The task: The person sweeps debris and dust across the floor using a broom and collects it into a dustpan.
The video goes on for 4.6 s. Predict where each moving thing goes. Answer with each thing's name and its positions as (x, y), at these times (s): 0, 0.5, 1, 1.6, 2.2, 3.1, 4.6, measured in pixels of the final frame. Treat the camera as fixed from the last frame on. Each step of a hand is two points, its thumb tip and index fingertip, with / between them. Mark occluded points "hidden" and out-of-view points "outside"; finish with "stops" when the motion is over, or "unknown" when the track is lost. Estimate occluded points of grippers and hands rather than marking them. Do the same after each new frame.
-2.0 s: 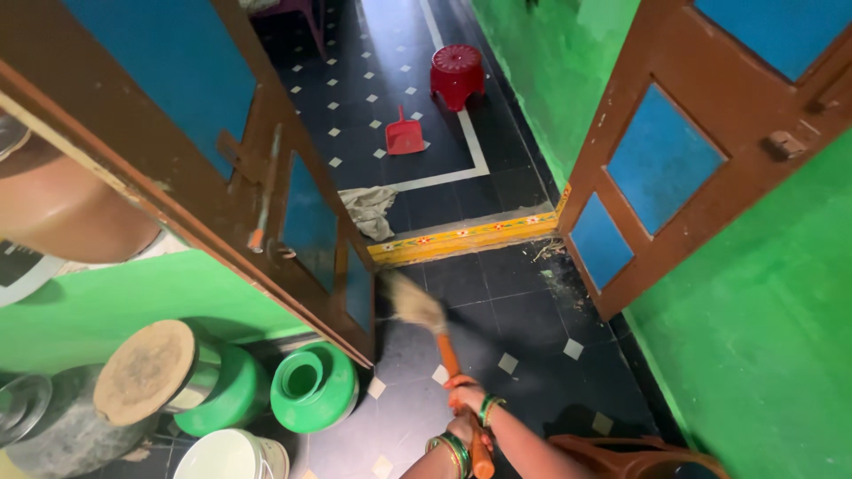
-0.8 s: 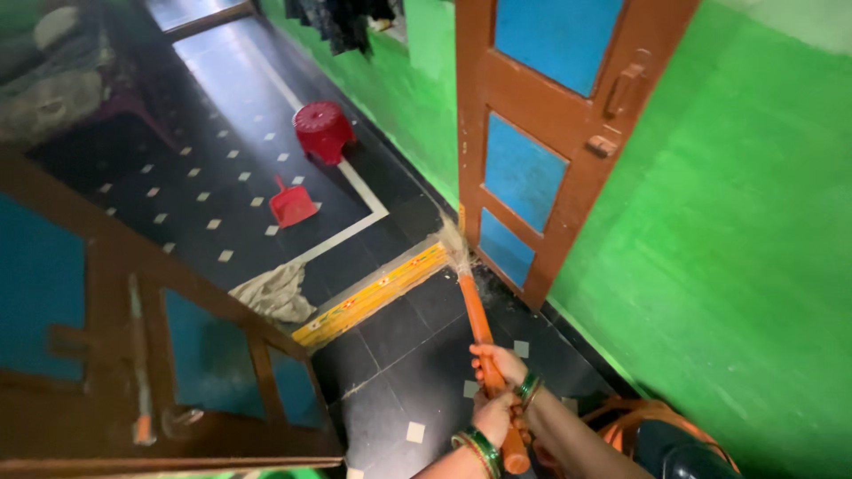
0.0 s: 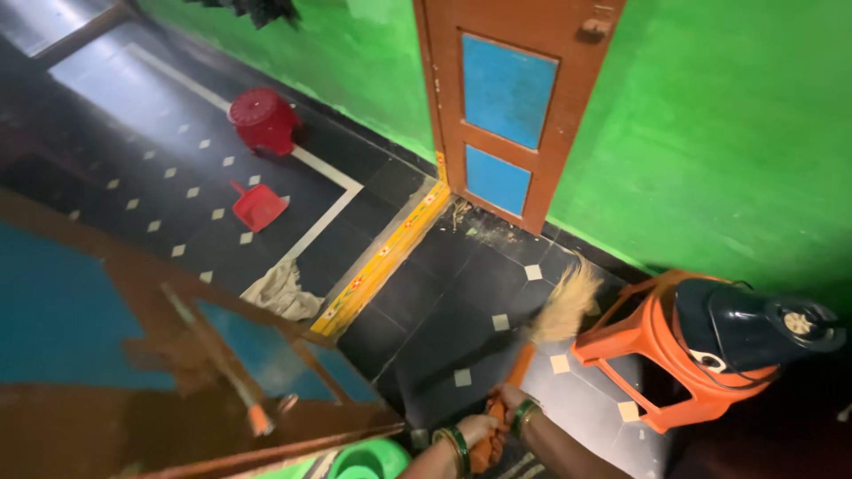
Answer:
grass broom with orange handle: (528, 346) (480, 290) (555, 299) (488, 236) (380, 148) (292, 135) (359, 176)
pile of plant scraps and dust: (462, 214) (465, 209) (461, 208) (442, 204) hidden hidden hidden
left hand: (510, 423)/(507, 429) (532, 418)/(531, 421) (533, 411)/(537, 424) (512, 327)/(518, 333) (428, 178)/(426, 183) (305, 165)/(306, 172) (298, 227)/(298, 227)
right hand: (482, 386)/(486, 391) (503, 366)/(500, 357) (569, 398)/(579, 378) (530, 297)/(533, 303) (482, 232)/(471, 198) (330, 154)/(330, 140) (381, 186)/(388, 174)

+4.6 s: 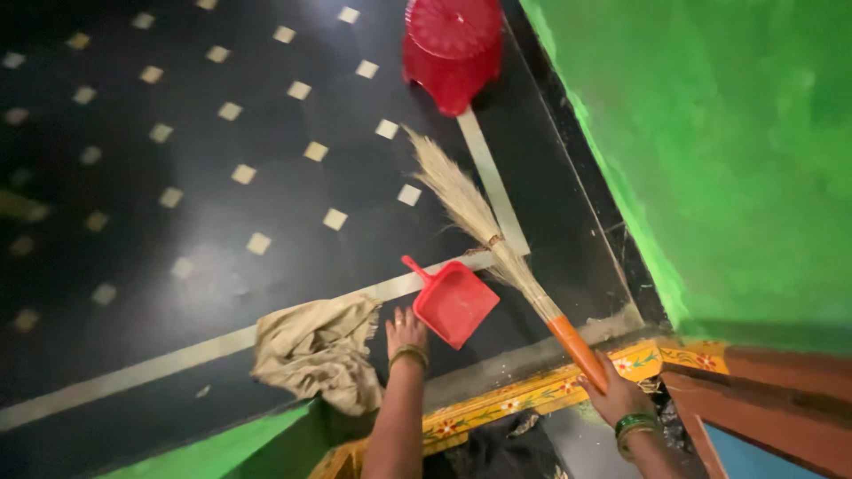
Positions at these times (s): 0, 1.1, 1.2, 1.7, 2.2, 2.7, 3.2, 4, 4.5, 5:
grass broom with orange handle: (552, 317) (577, 386) (587, 403) outside outside outside outside outside outside outside
red plastic dustpan: (454, 302) (443, 336) (444, 354) (474, 468) outside outside outside (574, 468) (554, 473) (555, 476)
crumpled black plastic bag: (670, 419) (670, 419) (670, 419) (670, 419) (670, 419) (670, 419) (670, 419) outside (544, 461) (550, 475)
pile of plant scraps and dust: hidden (608, 399) (608, 399) (608, 399) (608, 399) (608, 399) (608, 399) (608, 419) (599, 452) (615, 467)
left hand: (418, 334)/(417, 323) (431, 378)/(418, 370) (434, 394)/(417, 380) outside/(427, 473) outside outside outside outside/(529, 472) outside outside
right hand: (582, 382)/(601, 354) (589, 439)/(605, 419) (604, 454)/(620, 430) outside outside outside outside outside outside outside

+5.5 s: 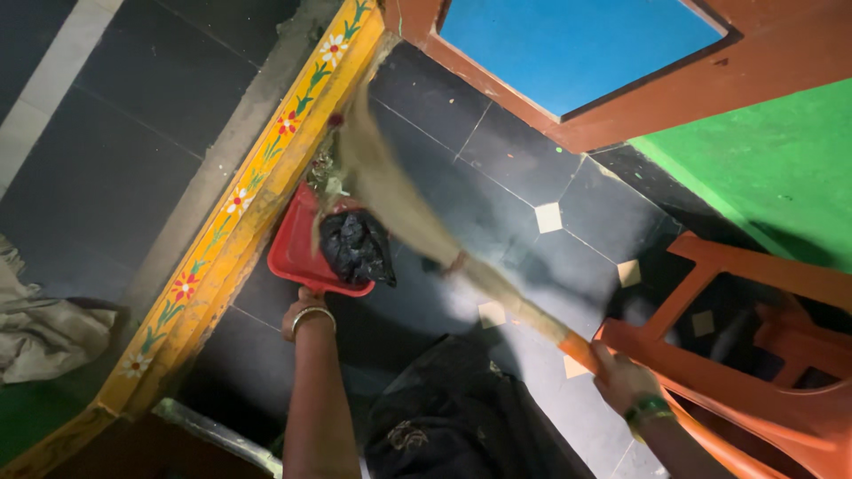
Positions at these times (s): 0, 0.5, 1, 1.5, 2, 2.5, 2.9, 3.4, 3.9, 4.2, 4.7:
grass broom with orange handle: (559, 335) (665, 388) (613, 339) (647, 411) (369, 282) (405, 327) (548, 353) (528, 331) (579, 293) (492, 312) (627, 268)
red plastic dustpan: (322, 243) (329, 251) (318, 260) (311, 251) (41, 152) outside (235, 303) (260, 298) (266, 295) (261, 299) (263, 307)
crumpled black plastic bag: (355, 247) (345, 257) (351, 259) (323, 283) (70, 62) (110, 100) stops
pile of plant scraps and dust: (324, 177) (308, 209) (305, 206) (278, 220) (61, 2) (39, 50) stops
left hand: (321, 288)/(307, 296) (325, 301)/(313, 305) (321, 304)/(311, 314) (318, 318)/(306, 317) (49, 186)/(74, 206) (36, 264)/(30, 263) (219, 378)/(209, 361) (258, 351)/(254, 349) (263, 346)/(259, 347) (259, 353)/(257, 353) (263, 364)/(261, 363)
right hand: (595, 373)/(596, 337) (692, 414)/(695, 371) (674, 387)/(666, 345) (711, 449)/(703, 393) (397, 393)/(426, 301) (420, 417)/(440, 374) (534, 384)/(554, 341) (550, 357)/(550, 324) (586, 326)/(605, 299) (511, 344)/(518, 319) (677, 290)/(673, 269)

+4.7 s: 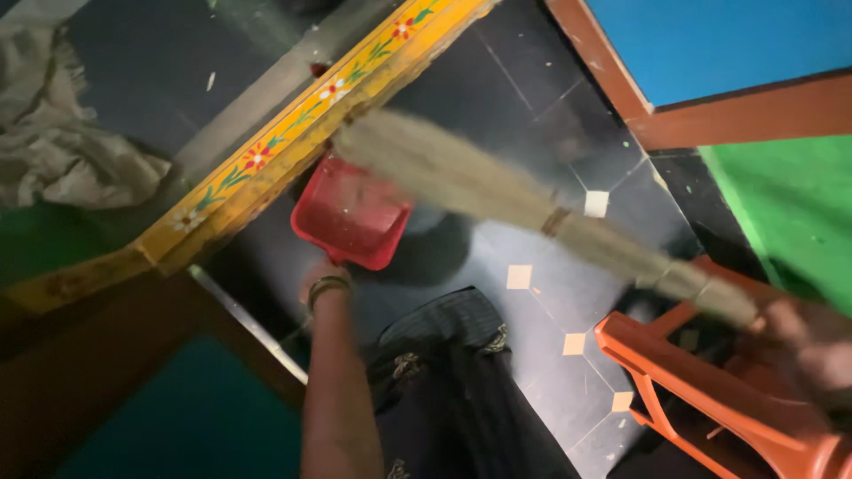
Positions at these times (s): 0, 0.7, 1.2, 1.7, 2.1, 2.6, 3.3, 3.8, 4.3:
grass broom with orange handle: (729, 302) (823, 226) (717, 223) (417, 73) outside hidden outside outside (800, 314)
red plastic dustpan: (351, 213) (357, 222) (125, 5) outside outside stops
left hand: (338, 266)/(332, 264) (341, 276)/(333, 270) (101, 73)/(113, 94) (361, 263)/(431, 288) (497, 369)/(484, 344) outside/(435, 402) outside outside outside
right hand: (776, 338)/(779, 318) (748, 366)/(751, 323) (715, 312)/(770, 229) (391, 181)/(420, 148) outside/(346, 104) (238, 419)/(266, 393) outside outside outside

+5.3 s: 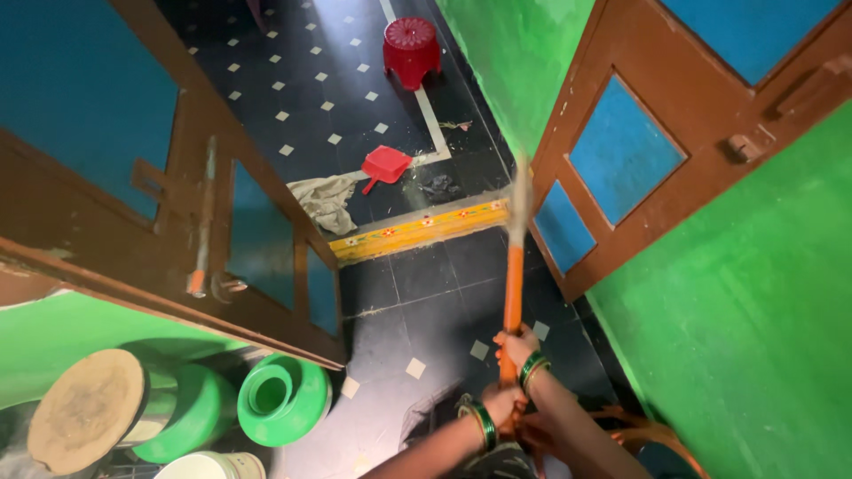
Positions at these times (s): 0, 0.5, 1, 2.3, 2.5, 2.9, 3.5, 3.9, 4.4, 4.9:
grass broom with orange handle: (515, 249) (450, 266) (456, 250) (427, 264) (427, 300) (490, 262) (532, 280) (469, 259) (485, 319) (499, 245)
left hand: (524, 394)/(522, 399) (499, 400)/(496, 406) (595, 369)/(601, 380) (580, 383)/(587, 380) (578, 376)/(584, 376) (600, 382)/(607, 381) (562, 381)/(561, 385) (553, 403)/(546, 393) (602, 393)/(603, 394) (612, 405)/(604, 391)
right hand: (496, 335)/(501, 327) (454, 351)/(458, 345) (517, 338)/(511, 313) (514, 358)/(492, 339) (511, 368)/(486, 353) (537, 351)/(521, 331) (524, 350)/(525, 341) (500, 360)/(497, 343) (536, 382)/(529, 368) (549, 358)/(544, 327)

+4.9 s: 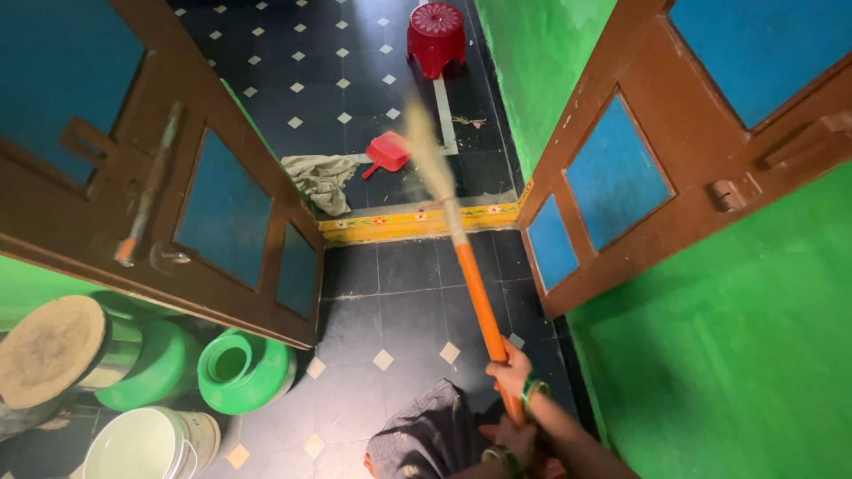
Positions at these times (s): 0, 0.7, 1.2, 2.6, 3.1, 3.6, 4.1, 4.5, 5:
grass broom with orange handle: (462, 245) (398, 282) (356, 318) (365, 295) (391, 335) (433, 300) (462, 267) (469, 322) (394, 270)
left hand: (540, 424)/(537, 408) (452, 405)/(456, 408) (466, 447)/(462, 424) (384, 451)/(378, 449) (444, 466)/(441, 458) (399, 437)/(402, 426) (408, 379)/(396, 359) (428, 417)/(417, 395) (390, 382)/(382, 385)
right hand: (489, 366)/(493, 335) (408, 366)/(413, 358) (405, 412)/(405, 377) (357, 394)/(362, 378) (412, 416)/(412, 388) (516, 418)/(494, 391) (527, 379)/(514, 355) (449, 404)/(446, 383) (411, 391)/(403, 363)

